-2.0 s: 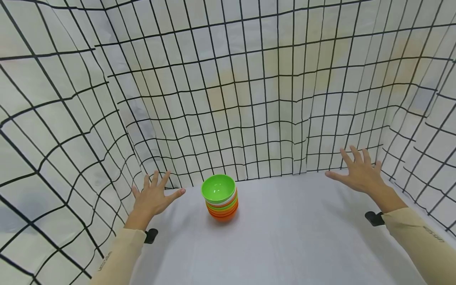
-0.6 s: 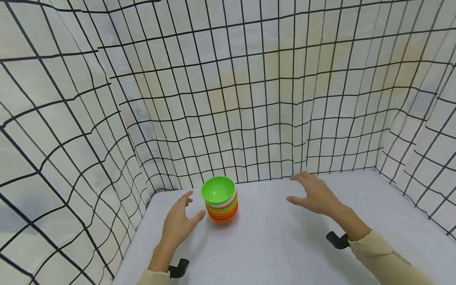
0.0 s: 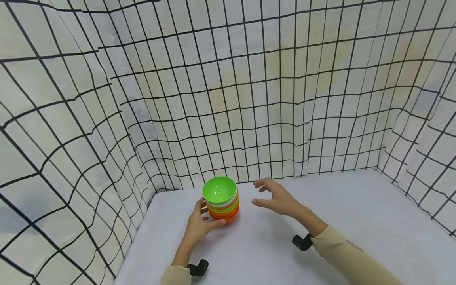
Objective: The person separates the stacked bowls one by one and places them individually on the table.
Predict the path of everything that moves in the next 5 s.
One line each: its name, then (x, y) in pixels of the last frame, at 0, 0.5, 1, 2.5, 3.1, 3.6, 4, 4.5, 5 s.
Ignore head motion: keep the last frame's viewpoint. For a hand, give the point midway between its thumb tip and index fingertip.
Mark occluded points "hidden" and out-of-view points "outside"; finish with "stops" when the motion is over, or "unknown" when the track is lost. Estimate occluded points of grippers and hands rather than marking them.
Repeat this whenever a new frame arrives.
green plastic bowl: (219, 190) (219, 190) (219, 190) (219, 189) (218, 186) (225, 177) (239, 173) (259, 178) (274, 179)
right hand: (244, 192) (227, 188) (218, 188) (215, 187) (212, 184) (220, 177) (232, 173) (252, 177) (269, 178)

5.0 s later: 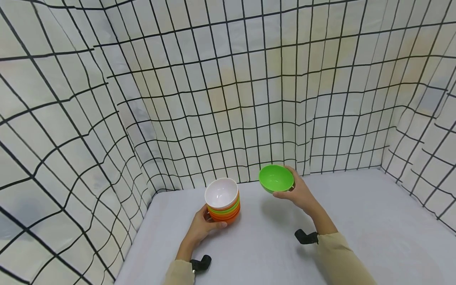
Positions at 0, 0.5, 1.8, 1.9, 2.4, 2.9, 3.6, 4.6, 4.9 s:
green plastic bowl: (276, 179) (292, 177) (321, 185) (321, 186) (322, 185) (322, 180) hidden (322, 179) (322, 179)
right hand: (270, 178) (286, 177) (315, 186) (315, 187) (315, 185) (317, 180) unknown

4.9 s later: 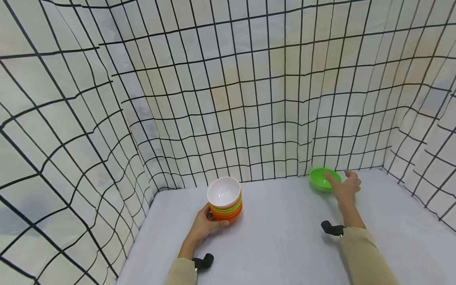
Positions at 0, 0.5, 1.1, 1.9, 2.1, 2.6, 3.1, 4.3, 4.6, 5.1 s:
white plastic bowl: (224, 192) (224, 192) (224, 192) (224, 192) (224, 192) (223, 192) (223, 190) (234, 179) (240, 178) (249, 178)
right hand: (326, 170) (276, 174) (235, 190) (220, 190) (218, 190) (216, 190) (216, 188) (227, 178) (233, 178) (241, 179)

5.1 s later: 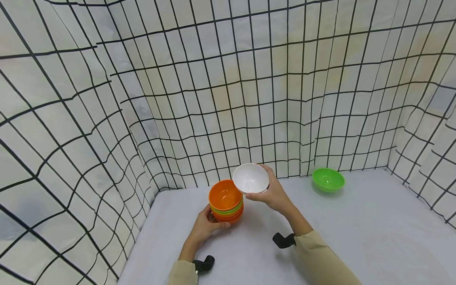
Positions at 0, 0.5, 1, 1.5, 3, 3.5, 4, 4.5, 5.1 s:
white plastic bowl: (250, 179) (258, 178) (268, 177) (278, 175) (291, 185) stops
right hand: (243, 180) (249, 179) (259, 177) (270, 175) (284, 186) stops

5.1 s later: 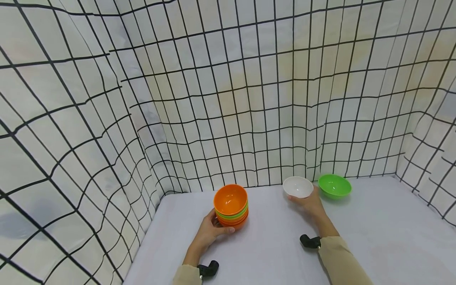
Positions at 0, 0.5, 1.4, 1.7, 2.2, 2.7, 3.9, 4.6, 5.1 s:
right hand: (290, 189) (291, 188) (270, 176) (257, 182) (241, 197) (233, 201) (224, 198) (222, 199) (224, 193)

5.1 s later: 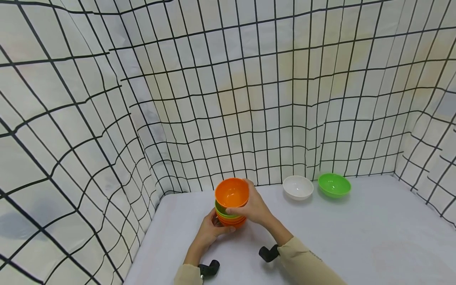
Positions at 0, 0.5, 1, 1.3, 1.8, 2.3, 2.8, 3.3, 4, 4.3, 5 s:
orange plastic bowl: (232, 193) (241, 188) (249, 184) (253, 183) (258, 182) (262, 185) (264, 193) (264, 195) (264, 193) (263, 190) (262, 189)
right hand: (225, 193) (233, 188) (241, 184) (244, 182) (250, 182) (255, 184) (255, 193) (256, 196) (257, 192) stops

